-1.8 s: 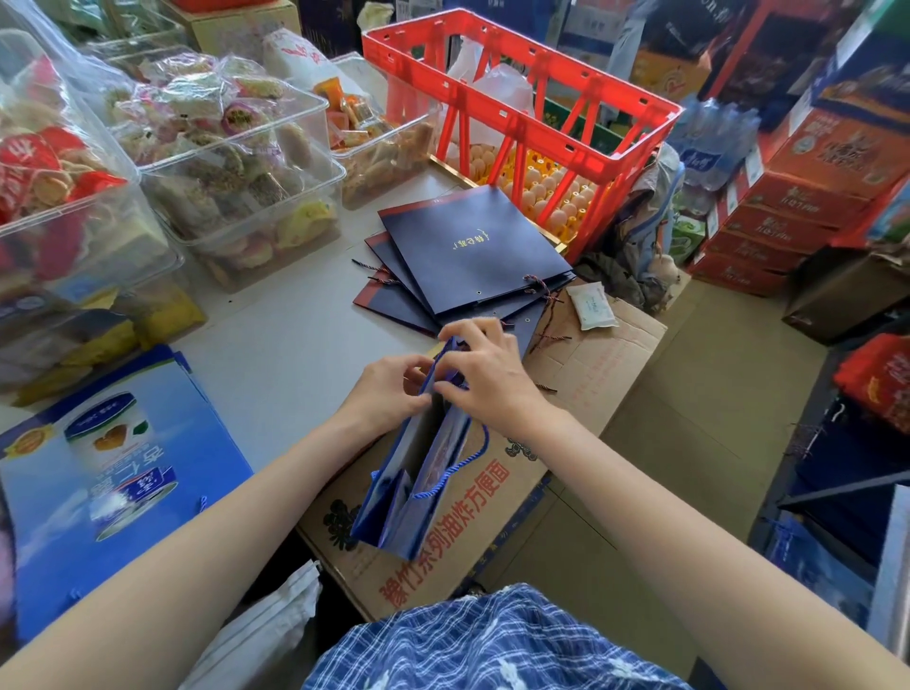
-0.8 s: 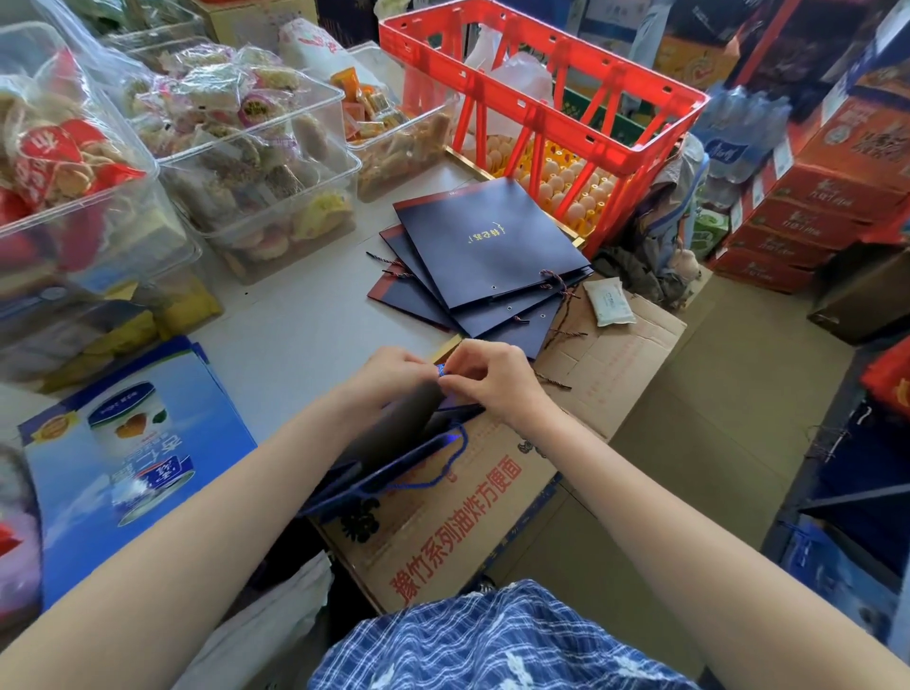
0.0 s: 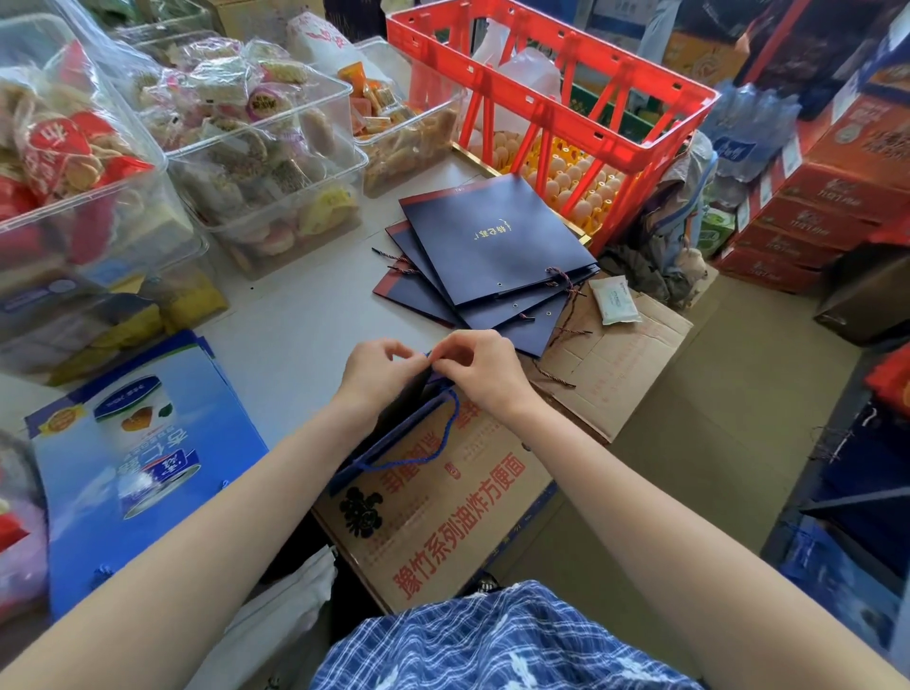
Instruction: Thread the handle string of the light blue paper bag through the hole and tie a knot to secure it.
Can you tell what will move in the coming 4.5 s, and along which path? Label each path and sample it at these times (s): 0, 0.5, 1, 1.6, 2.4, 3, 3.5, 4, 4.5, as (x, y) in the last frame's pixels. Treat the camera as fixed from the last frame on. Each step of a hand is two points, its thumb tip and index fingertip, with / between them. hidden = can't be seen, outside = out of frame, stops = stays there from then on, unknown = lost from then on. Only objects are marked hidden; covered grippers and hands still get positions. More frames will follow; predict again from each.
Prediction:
light blue paper bag with rope handles: (398, 424) (403, 440) (405, 446) (407, 445) (406, 445) (407, 444) (417, 437) (406, 433) (400, 430)
left hand: (425, 352)/(422, 363) (430, 362)/(428, 363) (429, 356)/(430, 357) (433, 351)/(428, 352) (430, 356)/(422, 342) (428, 359)/(411, 342) (429, 340)/(431, 337) (417, 326)/(411, 331) (417, 340)/(424, 341)
right hand: (435, 361)/(428, 359) (443, 360)/(434, 359) (439, 348)/(426, 340) (442, 358)/(435, 355) (453, 348)/(433, 352) (442, 348)/(429, 343) (439, 348)/(435, 339) (446, 332)/(429, 333) (424, 335)/(422, 332)

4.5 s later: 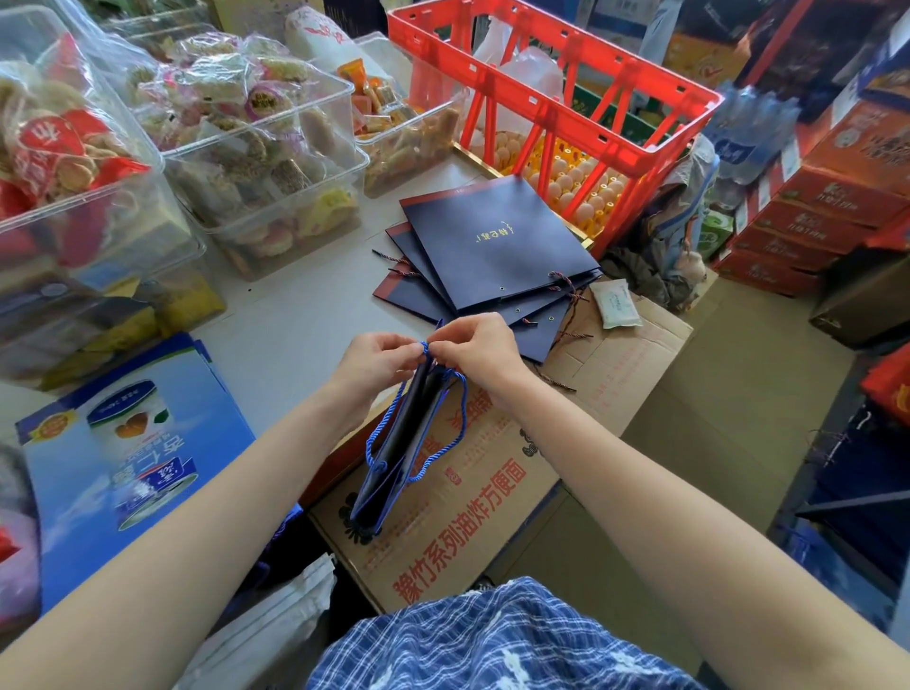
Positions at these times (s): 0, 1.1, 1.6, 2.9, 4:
left hand: (422, 349)/(429, 350) (428, 344)/(409, 331) (424, 345)/(419, 332) (407, 346)/(405, 320) (402, 330)/(378, 311)
right hand: (429, 344)/(427, 340) (434, 340)/(432, 336) (436, 338)/(429, 337) (425, 336)/(413, 333) (417, 333)/(404, 332)

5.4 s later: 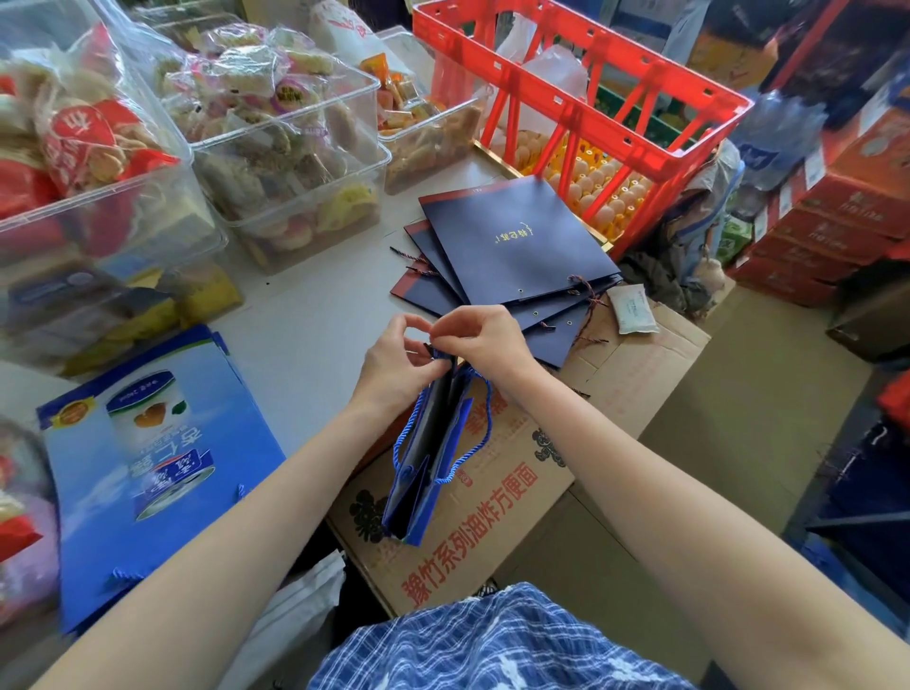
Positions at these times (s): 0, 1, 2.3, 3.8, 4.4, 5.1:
light blue paper bag with rope handles: (428, 447) (422, 431) (406, 437) (406, 434) (423, 439) (416, 444)
left hand: (448, 360)/(434, 328) (414, 312)/(416, 311) (417, 337)/(416, 334) (415, 352)/(431, 345) (449, 356)/(437, 368) (443, 358)/(420, 371)
right hand: (434, 341)/(429, 333) (438, 327)/(439, 322) (437, 340)/(430, 337) (440, 345)/(429, 327) (458, 346)/(450, 335) (449, 349)/(442, 345)

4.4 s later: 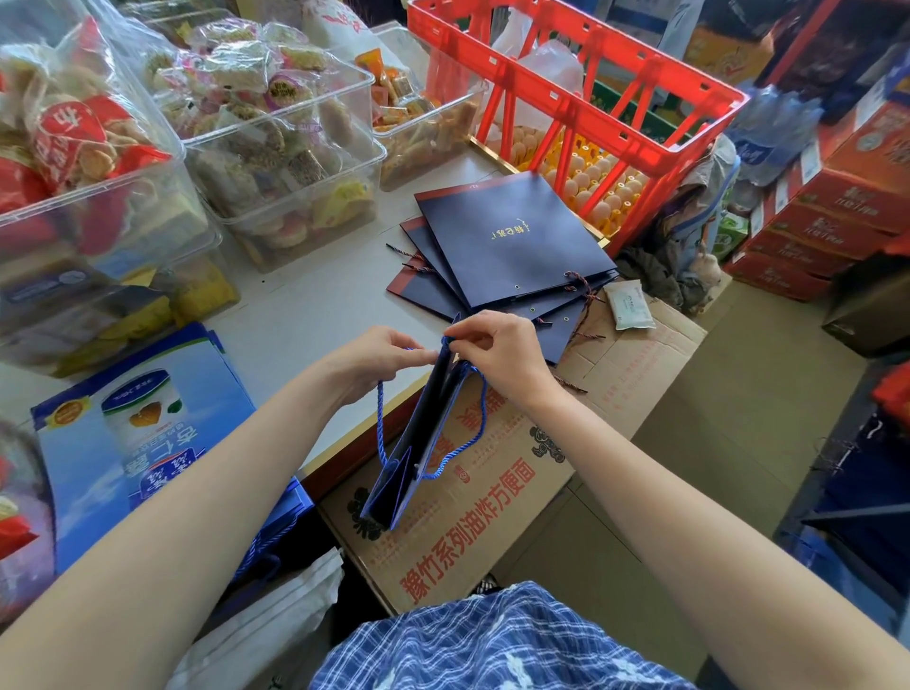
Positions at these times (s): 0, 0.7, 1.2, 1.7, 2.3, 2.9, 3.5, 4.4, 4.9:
light blue paper bag with rope handles: (419, 435) (412, 441) (419, 429) (421, 444) (447, 420) (426, 421) (411, 409) (415, 409) (414, 416)
left hand: (445, 352)/(433, 364) (439, 354)/(416, 367) (397, 352)/(374, 350) (414, 439)/(410, 421) (428, 374)/(428, 372) (420, 372)/(417, 404) (400, 363)/(392, 370) (391, 371)/(391, 367) (396, 371)/(389, 367)
right hand: (454, 343)/(445, 331) (445, 346)/(438, 342) (456, 345)/(444, 328) (451, 384)/(448, 342) (450, 461)/(445, 458) (436, 357)/(434, 362) (404, 372)/(411, 353) (393, 374)/(393, 355) (401, 369)/(393, 356)

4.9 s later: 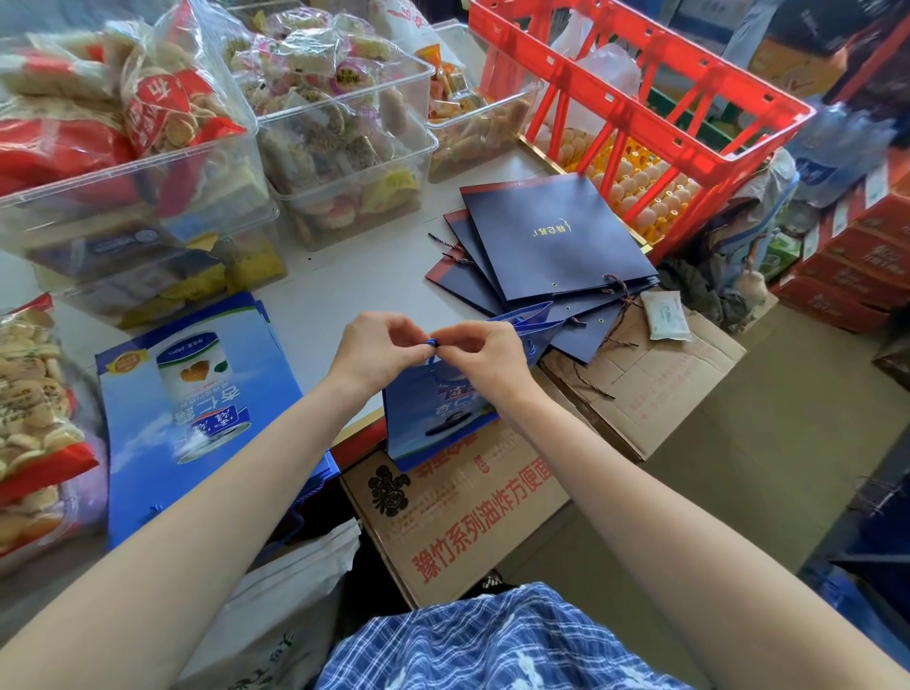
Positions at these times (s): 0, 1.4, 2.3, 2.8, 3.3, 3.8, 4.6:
light blue paper bag with rope handles: (446, 393) (443, 389) (446, 382) (445, 379) (448, 374) (444, 379) (446, 356)
left hand: (433, 348)/(427, 344) (418, 348)/(416, 342) (422, 344)/(422, 341) (428, 344)/(426, 331) (442, 346)/(434, 327) (452, 342)/(441, 335) (433, 337)/(428, 318)
right hand: (439, 347)/(431, 334) (431, 346)/(422, 342) (437, 345)/(427, 339) (438, 338)/(431, 332) (452, 341)/(444, 333) (440, 344)/(442, 329) (451, 323)/(445, 325)

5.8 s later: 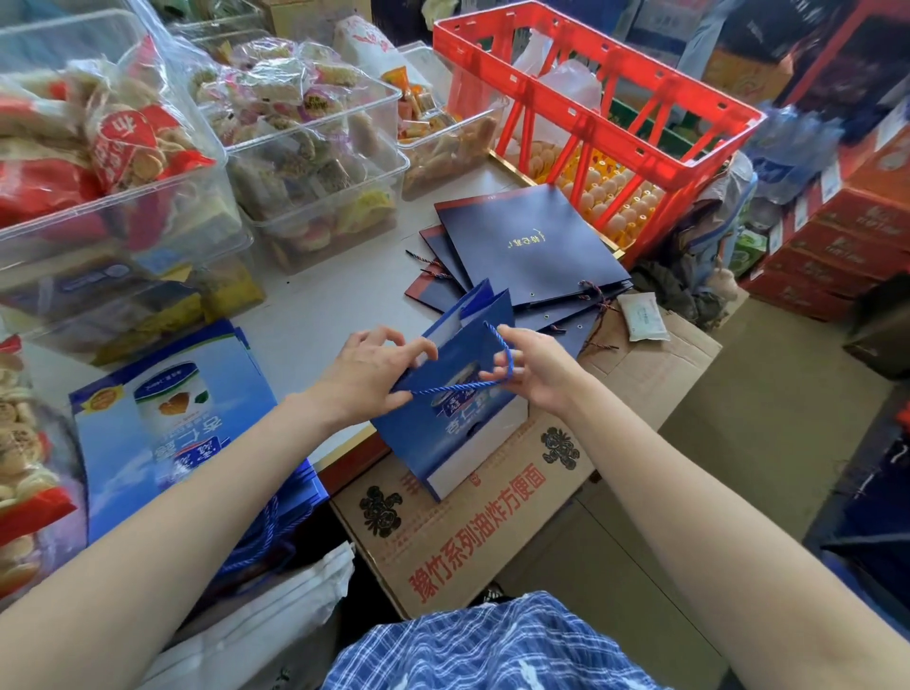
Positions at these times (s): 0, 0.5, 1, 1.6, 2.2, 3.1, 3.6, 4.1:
light blue paper bag with rope handles: (455, 391) (439, 405) (468, 396) (460, 404) (449, 417) (437, 402) (427, 430) (478, 488)
left hand: (422, 385)/(436, 348) (483, 344)/(466, 342) (464, 353)/(480, 347) (468, 331)/(467, 340) (454, 357)/(435, 380) (408, 345)/(411, 347) (473, 422)/(477, 340) (470, 455)/(483, 442)
right hand: (493, 332)/(485, 336) (497, 340)/(492, 359) (469, 338)/(488, 349) (480, 364)/(490, 314) (432, 377)/(461, 361) (444, 388)/(459, 373) (477, 307)/(457, 323) (525, 440)/(544, 391)

